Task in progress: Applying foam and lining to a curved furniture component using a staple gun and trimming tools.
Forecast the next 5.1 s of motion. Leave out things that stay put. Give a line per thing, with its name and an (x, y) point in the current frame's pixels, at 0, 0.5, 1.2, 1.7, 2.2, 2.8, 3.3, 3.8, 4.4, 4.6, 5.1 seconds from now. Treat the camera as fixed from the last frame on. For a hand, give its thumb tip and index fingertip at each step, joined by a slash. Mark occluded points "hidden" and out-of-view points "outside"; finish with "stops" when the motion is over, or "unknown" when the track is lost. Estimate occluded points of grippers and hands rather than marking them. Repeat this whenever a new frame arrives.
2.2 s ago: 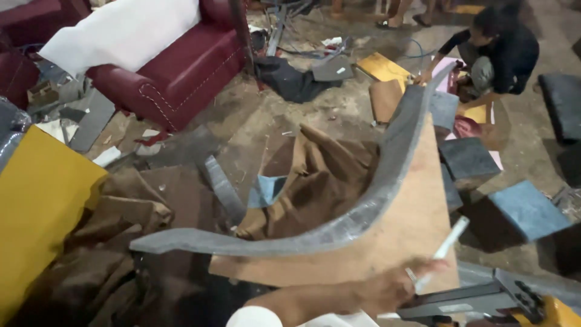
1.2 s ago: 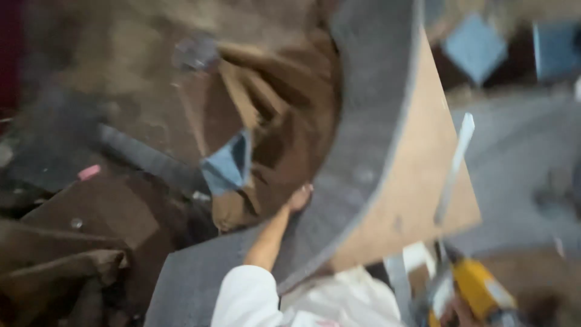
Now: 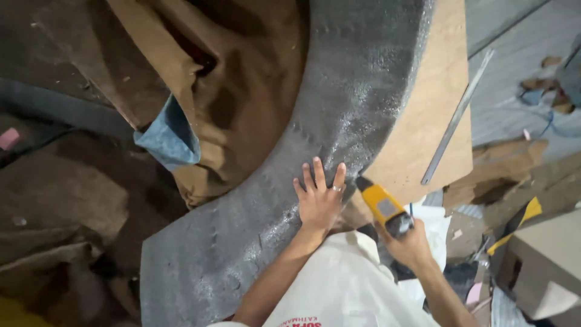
yellow pneumatic staple gun: (385, 209) (367, 213) (365, 223) (353, 231) (337, 243) (328, 246) (324, 249) (297, 276) (279, 295) (265, 293) (261, 305)
long grey foam sheet: (322, 150) (323, 163) (317, 164) (317, 180) (325, 198) (321, 153) (324, 203) (317, 226) (293, 248) (294, 244) (315, 233)
left hand: (343, 185)/(341, 161) (339, 185)/(330, 166) (282, 174)/(282, 158) (312, 224)/(317, 206) (306, 222)/(301, 206) (244, 181)/(243, 171) (270, 250)/(276, 232) (274, 245)/(276, 232) (238, 280)/(236, 264) (232, 277)/(224, 260) (204, 272)/(199, 259)
right hand: (375, 221)/(378, 215) (362, 231)/(366, 223) (357, 235)/(361, 225) (347, 248)/(350, 240) (334, 262)/(338, 253) (324, 261)/(329, 256) (323, 270)/(327, 262) (298, 290)/(302, 277) (269, 309)/(274, 303) (262, 309)/(269, 300) (264, 322)/(266, 305)

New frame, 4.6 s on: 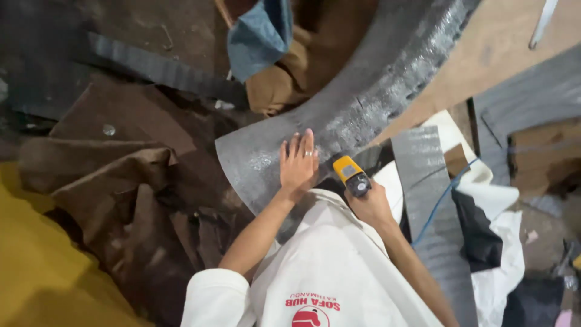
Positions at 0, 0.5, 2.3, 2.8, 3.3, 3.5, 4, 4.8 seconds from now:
yellow pneumatic staple gun: (351, 176) (350, 184) hidden hidden outside outside outside outside
long grey foam sheet: (409, 55) (420, 49) (398, 21) (397, 12) (393, 48) (391, 58) outside outside
left hand: (318, 154)/(311, 132) (291, 142)/(287, 128) outside/(382, 14) outside outside outside outside outside

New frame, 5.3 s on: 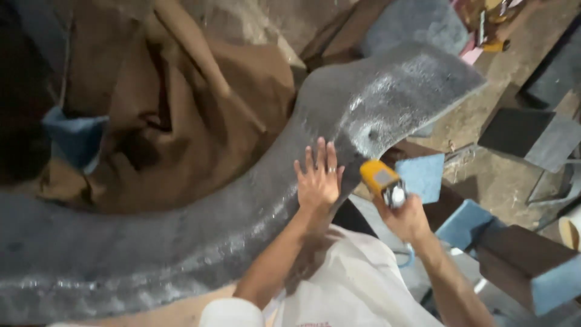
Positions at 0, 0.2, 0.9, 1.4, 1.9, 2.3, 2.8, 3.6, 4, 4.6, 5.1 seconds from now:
yellow pneumatic staple gun: (383, 183) (368, 194) (361, 205) (341, 222) (319, 216) (317, 207) (321, 227) (304, 251) (273, 268) (275, 267) (241, 287)
long grey foam sheet: (209, 236) (202, 233) (157, 243) (172, 242) (205, 240) (203, 218) (192, 220) (176, 237) (166, 245) (166, 234) (160, 245)
left hand: (342, 166)/(331, 142) (336, 167)/(325, 144) (279, 169)/(281, 154) (301, 211)/(308, 189) (289, 208)/(282, 189) (262, 178)/(252, 166) (222, 186)/(223, 179) (254, 239)/(262, 218) (250, 240)/(255, 215) (218, 235)/(229, 215) (224, 256)/(232, 235)
right hand: (373, 200)/(376, 189) (362, 210)/(368, 198) (353, 216)/(358, 205) (339, 241)/(347, 230) (324, 234)/(327, 217) (321, 221)/(329, 216) (316, 243)/(322, 238) (293, 268)/(302, 264) (273, 284)/(280, 266) (268, 287)/(279, 283) (253, 315)/(255, 279)

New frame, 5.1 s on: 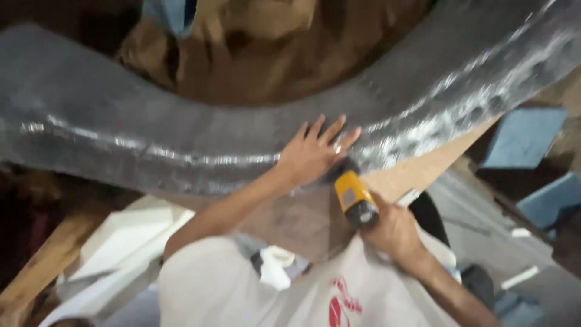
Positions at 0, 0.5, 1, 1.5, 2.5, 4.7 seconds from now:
yellow pneumatic staple gun: (356, 200) (336, 225) (391, 213) (527, 193) (505, 133) hidden
long flat metal blade: hidden hidden hidden hidden (338, 224) (268, 267)
long grey foam sheet: (259, 145) (257, 151) (253, 142) (272, 137) (232, 131) (232, 131)
left hand: (342, 162)/(357, 136) (314, 121)/(310, 97) (315, 124)/(312, 113) (402, 133)/(388, 108) (353, 229)/(337, 215) (267, 277)/(259, 266)
right hand: (369, 232)/(374, 193) (346, 236)/(348, 200) (407, 240)/(404, 205) (510, 210)/(534, 196) (476, 134)/(480, 138) (407, 151)/(393, 135)

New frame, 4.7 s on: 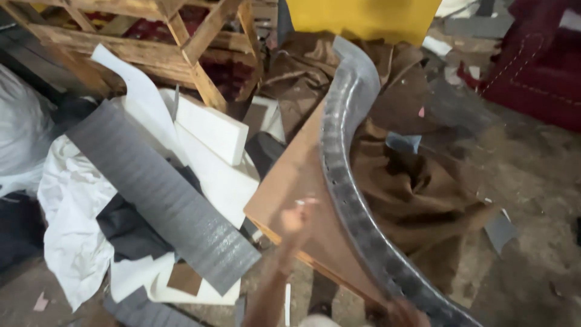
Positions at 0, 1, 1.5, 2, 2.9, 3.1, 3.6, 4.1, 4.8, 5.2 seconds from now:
long flat metal blade: (307, 202) (392, 234) (345, 205) (343, 211) (352, 230) (344, 220) (368, 261) (365, 256) (392, 290) (402, 307)
long grey foam sheet: (343, 186) (343, 186) (341, 175) (344, 174) (341, 179) (338, 181) (343, 197) stops
thin grey foam offcut strip: hidden hidden hidden hidden hidden hidden (348, 244) (358, 258) (366, 264) (366, 266)
left hand: (301, 202)/(304, 197) (399, 269)/(400, 263) (342, 225)/(338, 221) (338, 208)/(337, 205) (341, 221)/(339, 219) (342, 225)/(339, 223) (348, 237)/(345, 235) (357, 249)/(351, 247) (362, 244)/(350, 242) (358, 245)/(343, 235)
right hand: (391, 310)/(395, 296) (418, 288)/(405, 277) (366, 249)/(359, 219) (359, 239)/(350, 215) (372, 265)/(360, 237) (372, 265)/(361, 238) (389, 292)/(376, 265) (397, 307)/(386, 273) outside/(417, 315) outside

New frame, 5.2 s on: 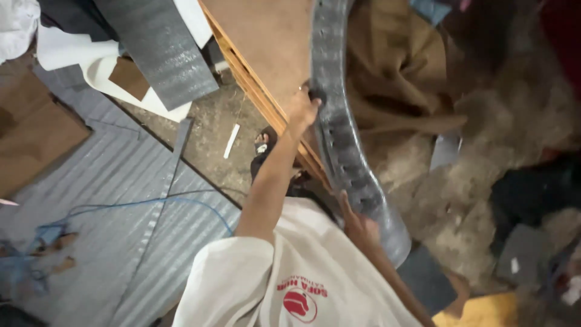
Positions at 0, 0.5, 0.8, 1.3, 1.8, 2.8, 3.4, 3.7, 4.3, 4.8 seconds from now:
long flat metal blade: (330, 168) (353, 215) (349, 215) (358, 181) (361, 166) (415, 203) (426, 217) (447, 268) (447, 273) (430, 175)
long grey foam sheet: (329, 45) (329, 45) (329, 45) (329, 45) (329, 45) (329, 45) (329, 45) (329, 45) (325, 13) (296, 14)
thin grey foam offcut strip: (317, 127) (289, 163) (284, 182) (300, 197) (307, 192) (291, 223) (279, 236) (271, 205) hidden hidden
left hand: (319, 105)/(309, 90) (274, 143)/(269, 137) (261, 177)/(260, 177) (276, 202)/(277, 196) (295, 195)/(292, 187) (324, 203)/(321, 200) (316, 226)/(313, 223) (317, 213)/(314, 204) (373, 181)/(365, 175) (361, 173)/(358, 172)
right hand: (350, 219)/(350, 193) (370, 255)/(374, 233) (360, 255)/(367, 226) (366, 216)/(376, 206) (352, 158)/(360, 154) (352, 204)/(361, 209) (372, 231)/(368, 222) (447, 270)/(446, 261) (470, 311)/(458, 281) (436, 178)/(433, 180)

